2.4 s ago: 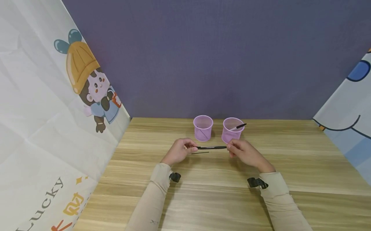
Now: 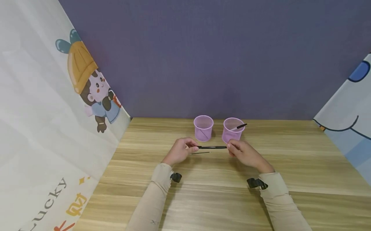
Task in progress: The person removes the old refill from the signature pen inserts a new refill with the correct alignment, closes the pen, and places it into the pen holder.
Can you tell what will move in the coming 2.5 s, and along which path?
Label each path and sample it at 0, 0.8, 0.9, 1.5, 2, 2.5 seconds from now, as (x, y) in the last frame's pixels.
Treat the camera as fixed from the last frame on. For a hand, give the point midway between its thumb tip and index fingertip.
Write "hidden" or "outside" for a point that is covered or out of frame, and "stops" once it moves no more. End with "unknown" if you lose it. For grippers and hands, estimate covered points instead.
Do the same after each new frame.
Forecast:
black signature pen: (212, 148) (221, 133) (222, 133) (221, 134) (223, 129) (219, 124)
left hand: (200, 149) (210, 136) (211, 135) (211, 135) (213, 131) (210, 128)
right hand: (232, 150) (239, 134) (239, 134) (236, 134) (237, 130) (235, 123)

